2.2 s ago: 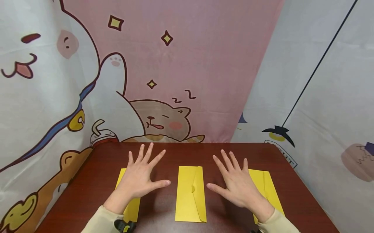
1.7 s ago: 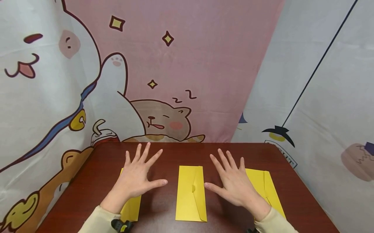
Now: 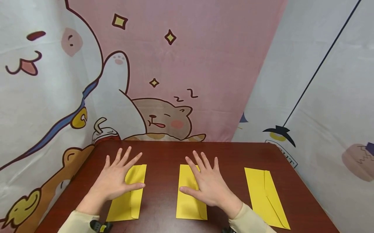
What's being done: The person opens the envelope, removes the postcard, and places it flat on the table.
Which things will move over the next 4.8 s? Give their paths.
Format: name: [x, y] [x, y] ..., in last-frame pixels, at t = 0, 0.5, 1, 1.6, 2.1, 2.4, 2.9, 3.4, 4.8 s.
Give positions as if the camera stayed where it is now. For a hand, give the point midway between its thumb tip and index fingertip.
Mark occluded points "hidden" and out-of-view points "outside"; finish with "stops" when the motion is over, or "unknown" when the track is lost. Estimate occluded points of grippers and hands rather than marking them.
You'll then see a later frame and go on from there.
yellow envelope: [129, 195] [129, 195] [129, 195] [129, 195] [129, 195] [132, 191] stops
right hand: [188, 172] [174, 178] [160, 182] unknown

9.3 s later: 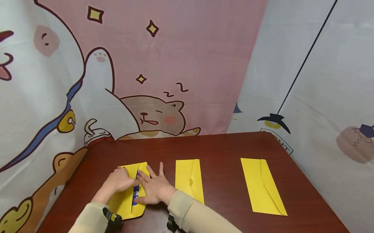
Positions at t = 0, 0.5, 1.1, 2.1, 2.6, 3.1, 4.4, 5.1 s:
blue postcard with white characters: [136, 188] [137, 189] [140, 188] [141, 188] [142, 187] [142, 185] [145, 184] [151, 180]
right hand: [138, 189] [140, 190] [146, 189] unknown

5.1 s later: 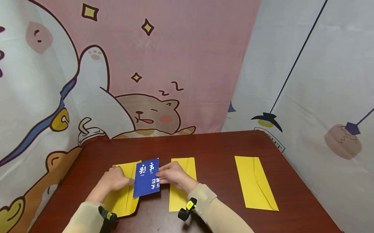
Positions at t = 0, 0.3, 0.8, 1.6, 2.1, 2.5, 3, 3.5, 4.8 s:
blue postcard with white characters: [147, 178] [150, 176] [159, 171] [163, 177] [158, 181] [155, 184] [154, 187] [153, 190] [153, 190]
left hand: [129, 179] [130, 178] [130, 177] [130, 178] [130, 178] [130, 178] [130, 179] [130, 176] [177, 175]
right hand: [160, 173] [164, 171] [172, 167] [172, 173] [169, 179] [167, 182] [167, 184] [171, 177] [187, 176]

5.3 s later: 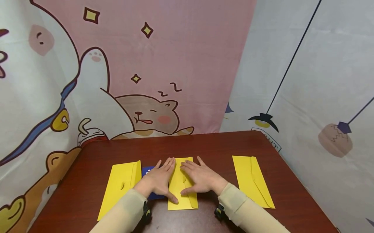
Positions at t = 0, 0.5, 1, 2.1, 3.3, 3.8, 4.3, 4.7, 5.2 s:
right hand: [184, 180] [185, 181] [186, 181] [194, 177] [203, 180] stops

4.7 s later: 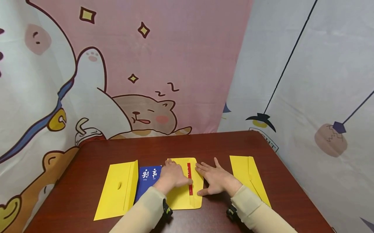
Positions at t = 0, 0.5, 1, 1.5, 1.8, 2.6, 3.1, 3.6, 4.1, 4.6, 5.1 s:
right hand: [200, 181] [199, 180] [191, 179] [191, 182] [192, 182] unknown

